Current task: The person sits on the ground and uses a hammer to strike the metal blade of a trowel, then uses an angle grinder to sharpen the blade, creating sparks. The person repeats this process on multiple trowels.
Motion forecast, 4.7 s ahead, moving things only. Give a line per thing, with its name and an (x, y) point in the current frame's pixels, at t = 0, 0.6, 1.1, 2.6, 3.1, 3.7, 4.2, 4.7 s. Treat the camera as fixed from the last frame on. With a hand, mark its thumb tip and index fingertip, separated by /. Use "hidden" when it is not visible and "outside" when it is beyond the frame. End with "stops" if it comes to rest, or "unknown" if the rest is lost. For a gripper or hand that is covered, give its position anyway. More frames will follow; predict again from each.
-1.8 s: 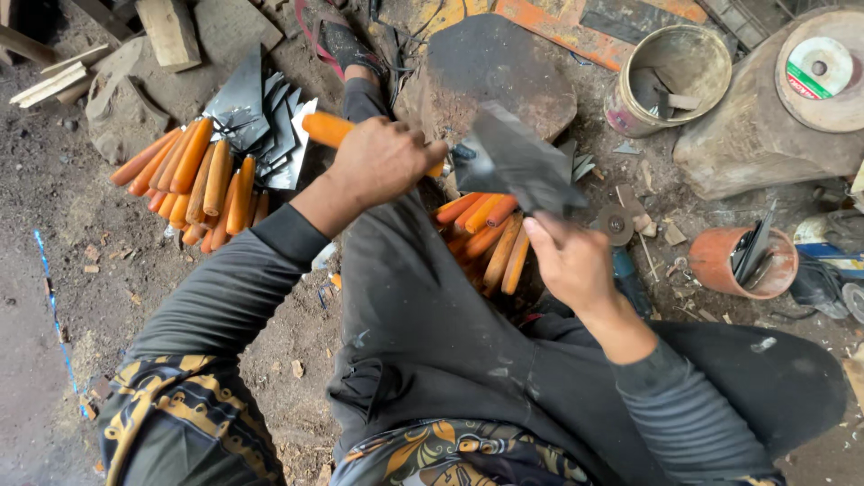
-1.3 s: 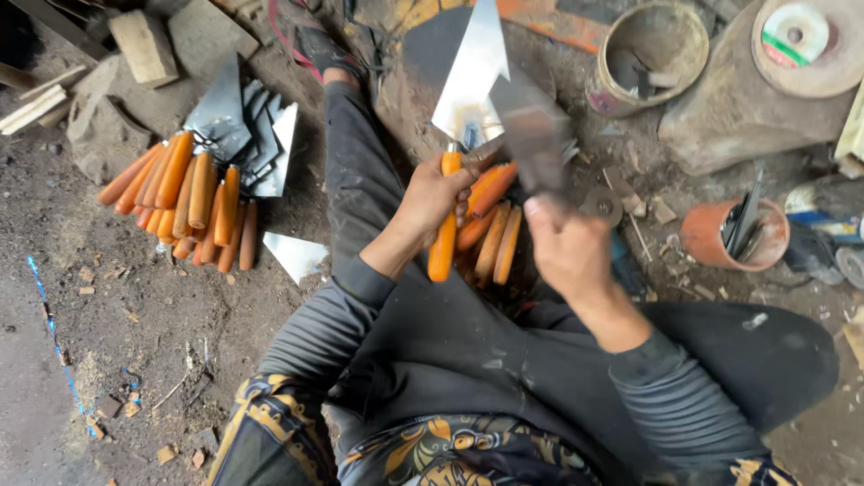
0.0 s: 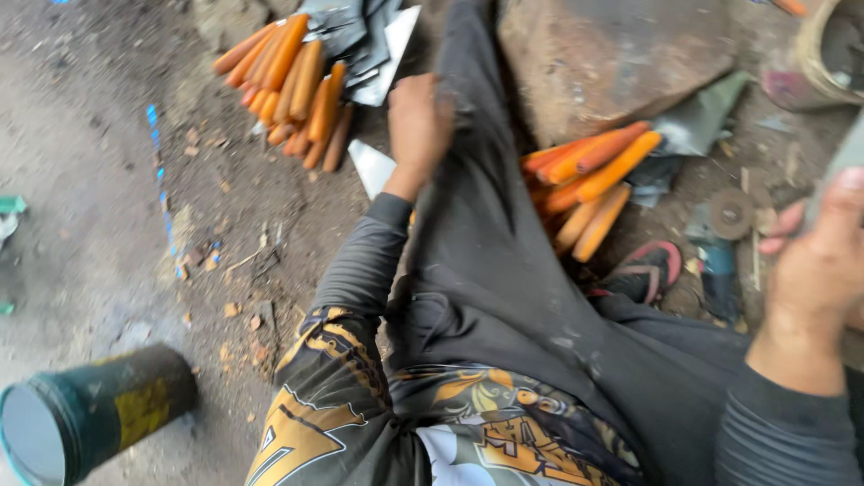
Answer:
flat steel blade plate: (844, 169) (583, 181) outside (852, 134) outside outside outside outside
orange-handled trowel: (375, 173) (364, 216) (554, 59) (707, 41) (732, 26) (696, 45) (710, 24) outside
left hand: (449, 114)/(444, 98) (373, 216)/(374, 223) (543, 105)/(534, 104) (672, 103)/(663, 96) (667, 103)/(667, 75) (628, 40)/(639, 34) (639, 43)/(642, 25) (682, 47)/(665, 26)
right hand: (848, 190)/(797, 214) (755, 182)/(744, 190) (766, 158)/(724, 192) (715, 174)/(696, 186) (762, 166)/(741, 170) (785, 147)/(786, 145) (796, 125)/(788, 139) outside

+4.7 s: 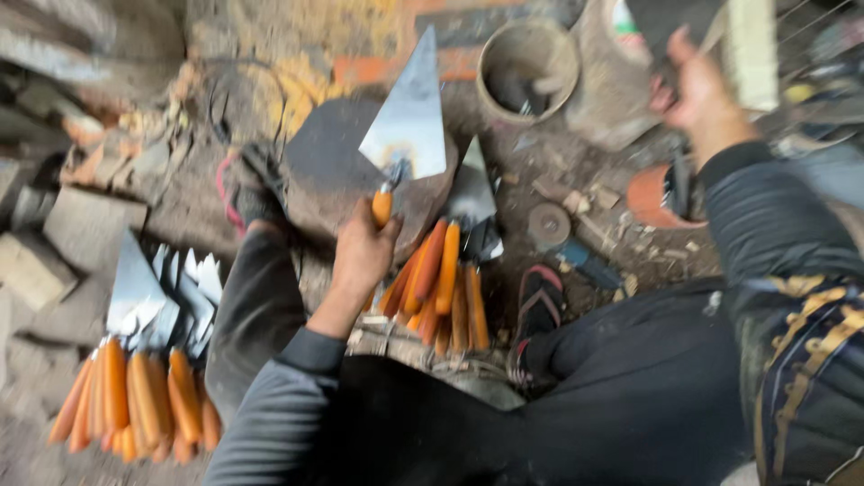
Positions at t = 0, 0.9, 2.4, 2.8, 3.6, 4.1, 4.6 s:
flat steel blade plate: (671, 24) (610, 176) stops
orange-handled trowel: (456, 223) (456, 223) (456, 223) (456, 223) (456, 223) (478, 260) hidden
orange-handled trowel: (386, 186) (409, 209) (383, 229) (383, 229) (383, 229) (383, 229) (401, 246)
blue angle grinder: (572, 248) (574, 289) (497, 353) (480, 351) (498, 322) (463, 334) (425, 353)
bunch of orange-handled trowels: (436, 286) (436, 286) (436, 286) (436, 286) (430, 333) (428, 318) (439, 346)
left hand: (397, 219)/(377, 212) (418, 234)/(379, 216) (529, 301)/(559, 344) (524, 303)/(550, 343) (476, 303)/(433, 287) (496, 306)/(460, 275) (417, 278)/(399, 286)
right hand: (678, 34)/(656, 59) (572, 287)/(579, 275) (567, 238)/(530, 238) (568, 225)/(523, 235) (571, 220)/(530, 233) (568, 230)/(520, 245) (469, 273)/(493, 232)

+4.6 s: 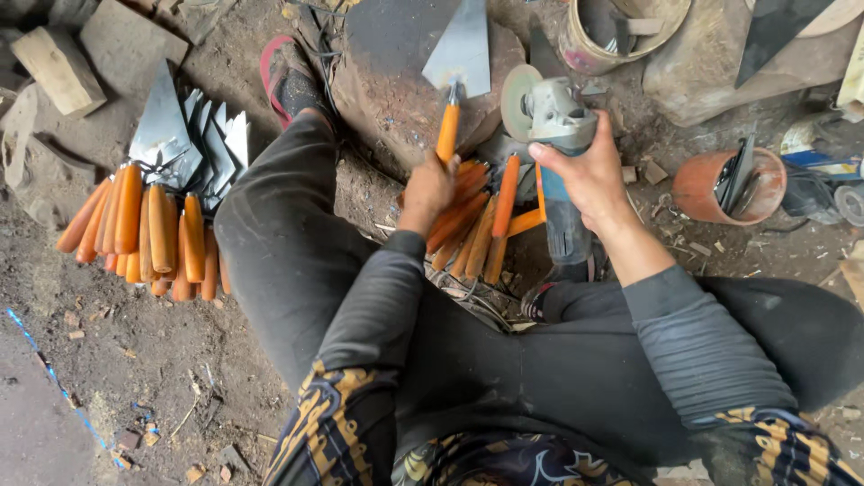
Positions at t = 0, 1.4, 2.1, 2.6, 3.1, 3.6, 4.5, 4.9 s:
orange-handled trowel: (454, 103) (465, 142) stops
blue angle grinder: (559, 169) (505, 145) (503, 146) (506, 122) (500, 135) (501, 136) (496, 127) (495, 126)
left hand: (454, 149)/(430, 155) (494, 187)/(485, 178) stops
right hand: (531, 144)/(570, 104) (495, 175)/(523, 115) (496, 171)/(521, 110) (498, 154)/(523, 91) (498, 163)/(521, 98) (496, 167)/(520, 106) (490, 158)/(513, 97) (487, 161)/(513, 97)

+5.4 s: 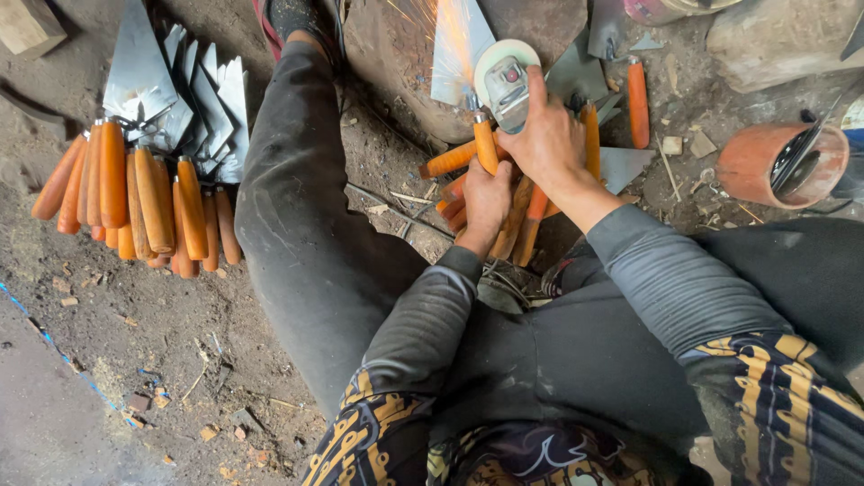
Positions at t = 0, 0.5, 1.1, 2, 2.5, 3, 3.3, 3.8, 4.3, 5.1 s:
blue angle grinder: (512, 97) (513, 103) (515, 102) (518, 96) (511, 87) (528, 80) (522, 76) (517, 79) (530, 81) (518, 104)

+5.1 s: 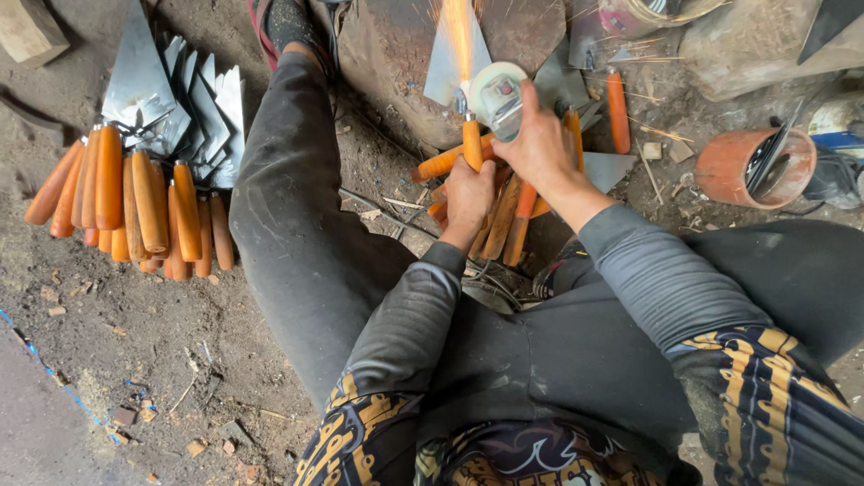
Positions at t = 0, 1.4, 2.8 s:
orange-handled trowel: (470, 117) (463, 108) (436, 73)
blue angle grinder: (506, 113) (513, 95) (493, 95)
left hand: (491, 159)/(478, 155) (480, 157)/(467, 154) outside
right hand: (498, 141)/(531, 74) (499, 124)/(534, 64) (482, 130)/(511, 60)

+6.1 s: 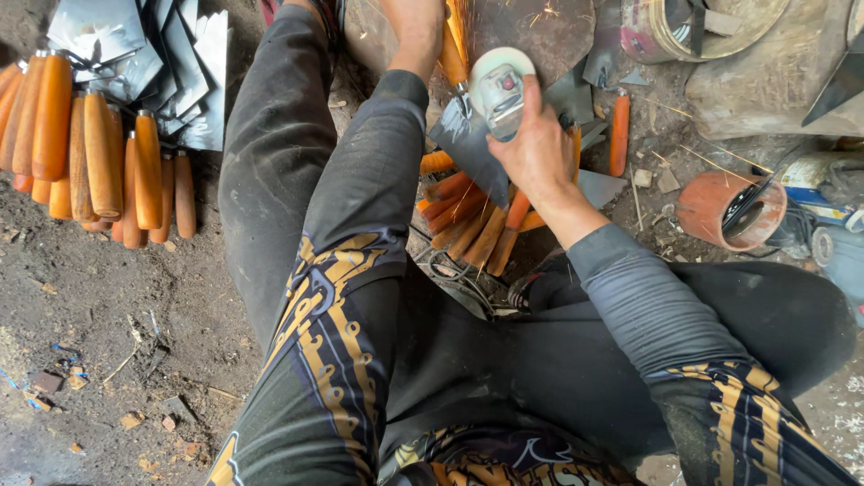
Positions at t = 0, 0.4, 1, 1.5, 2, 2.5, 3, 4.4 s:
right hand: (490, 139)/(531, 73) (492, 144)/(530, 76) (487, 157)/(523, 90) (481, 137)/(520, 73) (481, 135)/(523, 74) (479, 138)/(527, 79) (479, 144)/(521, 79) (486, 140)/(530, 77)

